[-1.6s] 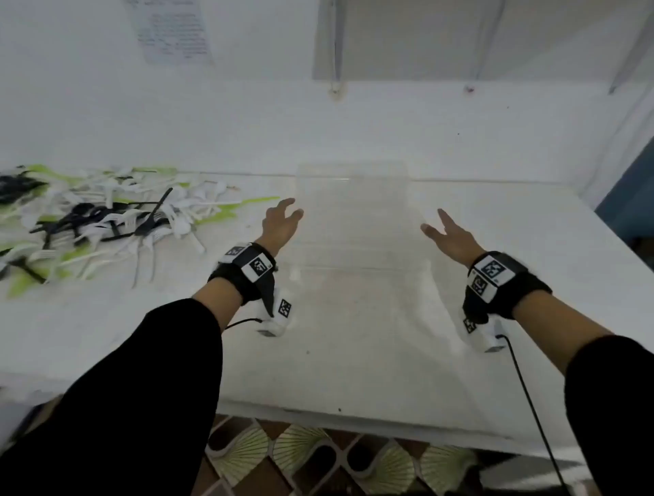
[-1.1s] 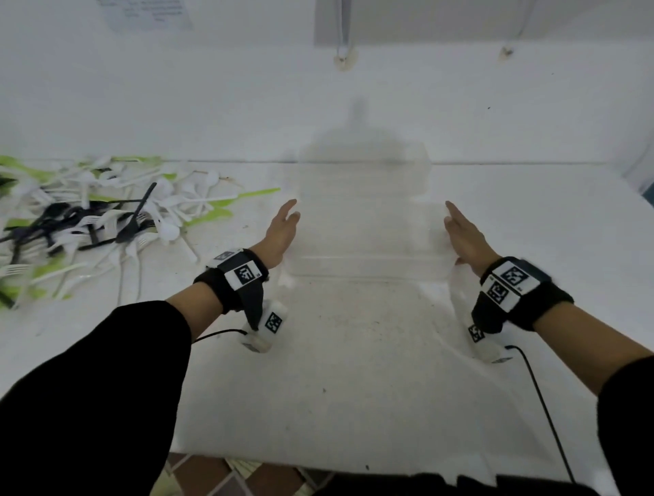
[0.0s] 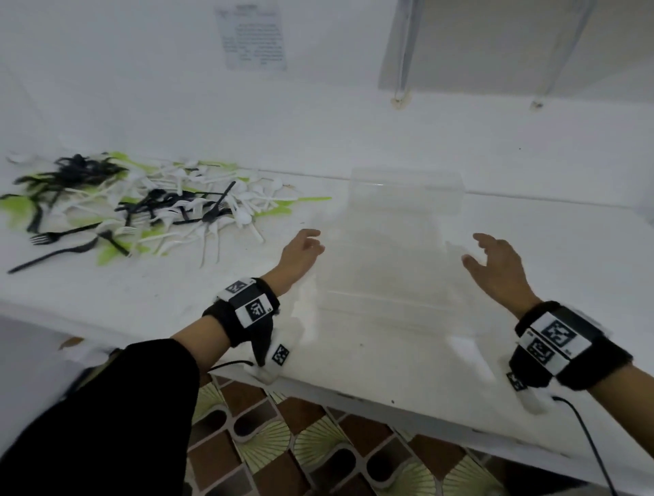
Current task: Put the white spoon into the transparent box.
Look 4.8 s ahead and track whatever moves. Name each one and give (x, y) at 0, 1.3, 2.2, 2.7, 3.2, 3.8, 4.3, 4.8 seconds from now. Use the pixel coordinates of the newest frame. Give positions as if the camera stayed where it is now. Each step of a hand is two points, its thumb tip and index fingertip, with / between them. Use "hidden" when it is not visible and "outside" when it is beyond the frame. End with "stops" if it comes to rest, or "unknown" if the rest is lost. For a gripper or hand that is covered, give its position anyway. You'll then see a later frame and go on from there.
bunch of white plastic spoons: hidden hidden (278, 169) (247, 215) (244, 206) (257, 182) (272, 172) (279, 190)
left hand: (321, 244)/(320, 235) (212, 182)/(221, 182) (247, 202)/(253, 194) (202, 146)/(208, 146) (220, 169)/(219, 172) (238, 202)/(230, 196) (225, 198)/(222, 191) (222, 174)/(218, 175)
right hand: (463, 258)/(473, 237) (241, 216)/(254, 214) (280, 153)/(276, 152) (237, 214)/(244, 208) (234, 215)/(245, 208) (252, 160)/(247, 175) (263, 174)/(268, 177) (266, 195)/(286, 191)

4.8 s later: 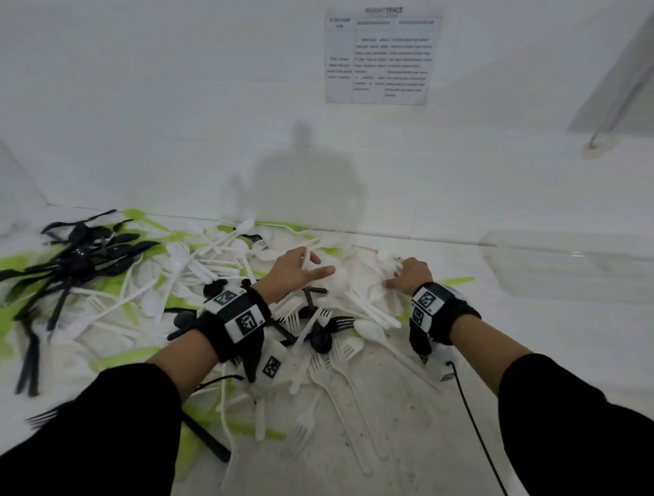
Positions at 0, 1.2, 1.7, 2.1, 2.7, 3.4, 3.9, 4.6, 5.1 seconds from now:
bunch of white plastic spoons: (396, 270) (399, 308) (412, 323) (402, 326) (403, 322) (391, 333) (417, 308) (378, 300) (374, 298)
left hand: (333, 265)/(320, 261) (360, 271)/(349, 277) (365, 307)/(334, 296) (341, 275)/(343, 276) (341, 304)/(333, 291) (318, 258)/(311, 252) (323, 250)/(326, 251) (369, 258)/(374, 284) (356, 262)/(374, 296)
right hand: (381, 281)/(402, 270) (389, 317)/(401, 321) (393, 335)/(408, 335) (392, 319)/(404, 330) (387, 322)/(404, 335) (390, 356)/(398, 327) (391, 302)/(398, 303) (368, 293)/(378, 297) (367, 283)/(371, 289)

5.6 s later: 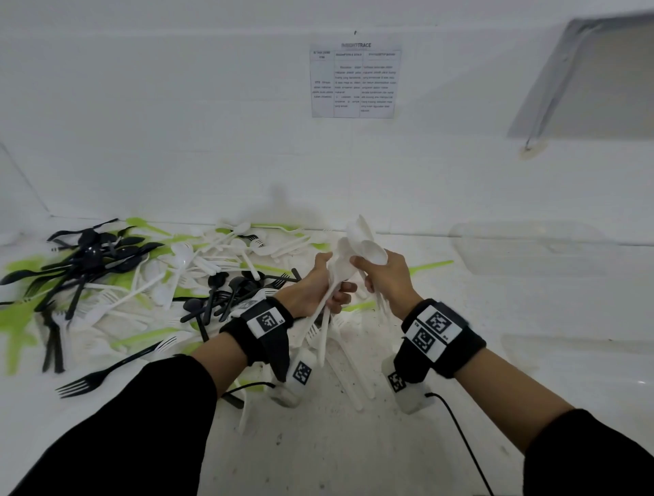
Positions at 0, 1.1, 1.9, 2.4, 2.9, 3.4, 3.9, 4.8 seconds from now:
bunch of white plastic spoons: (358, 269) (360, 273) (354, 281) (360, 280) (358, 280) (358, 280) (355, 282) (350, 288)
left hand: (334, 255)/(349, 280) (337, 253)/(345, 259) (358, 238)/(358, 262) (341, 240)/(350, 248) (337, 248)/(346, 254) (330, 253)/(332, 256) (333, 251)/(340, 255) (348, 254)/(341, 257)
right hand: (354, 257)/(361, 260) (358, 263)/(362, 267) (344, 282)/(356, 287) (347, 267)/(350, 270) (350, 262)/(351, 265) (363, 272)/(360, 273) (356, 271)/(357, 272) (351, 272)/(359, 281)

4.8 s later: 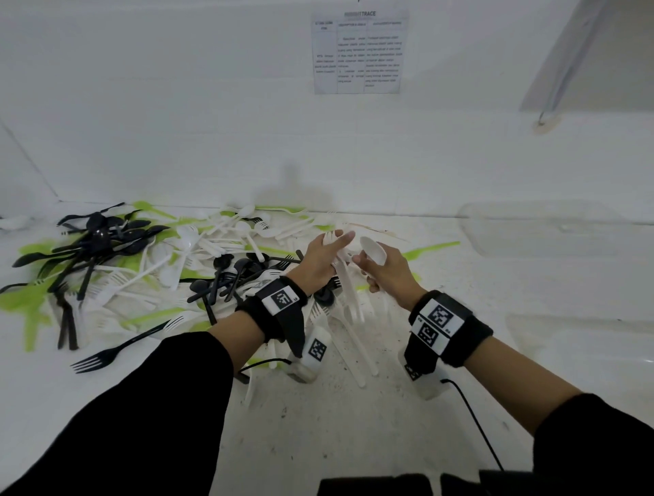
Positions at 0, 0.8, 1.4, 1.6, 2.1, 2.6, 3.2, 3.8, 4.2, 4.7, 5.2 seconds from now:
bunch of white plastic spoons: (354, 268) (353, 274) (352, 271) (352, 269) (343, 263) (359, 277) (411, 278) (611, 328) (624, 360) (615, 365) (615, 366)
left hand: (351, 234)/(344, 237) (367, 240)/(364, 241) (358, 241)/(355, 230) (362, 239)/(356, 229) (336, 216)/(335, 213) (329, 236)/(346, 236) (401, 255)/(404, 251) (590, 304)/(592, 301) (600, 362)/(599, 342) (586, 350)/(584, 352) (601, 357)/(586, 348)
right hand: (354, 252)/(363, 261) (351, 265)/(357, 251) (352, 256)/(354, 240) (353, 249)/(361, 242) (346, 251)/(336, 268) (354, 275)/(354, 275) (420, 289)/(429, 277) (634, 340)/(623, 322) (652, 372)/(635, 350) (628, 372)/(607, 350) (629, 370)/(616, 352)

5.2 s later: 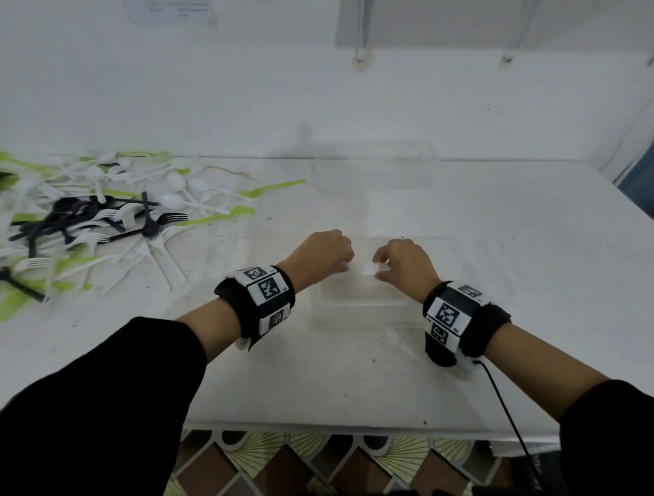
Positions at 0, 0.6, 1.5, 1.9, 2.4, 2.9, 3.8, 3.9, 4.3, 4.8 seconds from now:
bunch of white plastic spoons: hidden hidden hidden hidden hidden (147, 176) (123, 160) (124, 159) (138, 169) (163, 175)
left hand: (350, 262)/(349, 257) (326, 236)/(331, 234) (141, 182)/(150, 181) (163, 179)/(167, 177) (155, 192)/(163, 186) (137, 152)/(147, 151) (130, 146)/(124, 147) (123, 141)/(121, 143) (144, 150)/(141, 149) (167, 177)/(169, 174)
right hand: (375, 271)/(375, 259) (352, 244)/(350, 234) (198, 193)/(197, 193) (203, 185)/(205, 188) (207, 178)/(213, 181) (200, 164)/(207, 167) (197, 193)/(205, 194) (193, 193)/(205, 195) (197, 159)/(199, 162) (182, 184)/(198, 188)

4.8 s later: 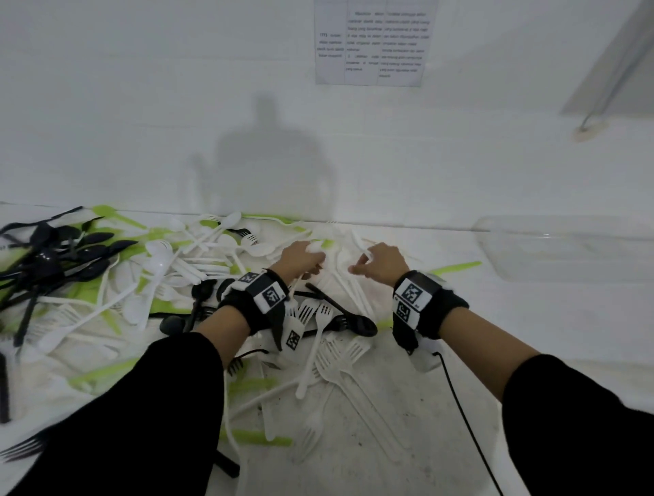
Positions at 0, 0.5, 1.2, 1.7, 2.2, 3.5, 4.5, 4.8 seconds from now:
bunch of white plastic spoons: (315, 253) (309, 230) (323, 259) (330, 285) (331, 292) (430, 303) outside outside
left hand: (323, 257)/(318, 249) (319, 234)/(314, 230) (330, 230)/(335, 228) (350, 242)/(345, 249) (319, 255)/(322, 249) (407, 273)/(412, 270) outside outside
right hand: (346, 269)/(359, 271) (371, 258)/(378, 269) (369, 224)/(364, 247) (348, 261)/(354, 278) (358, 272)/(352, 270) (445, 305)/(441, 311) outside outside

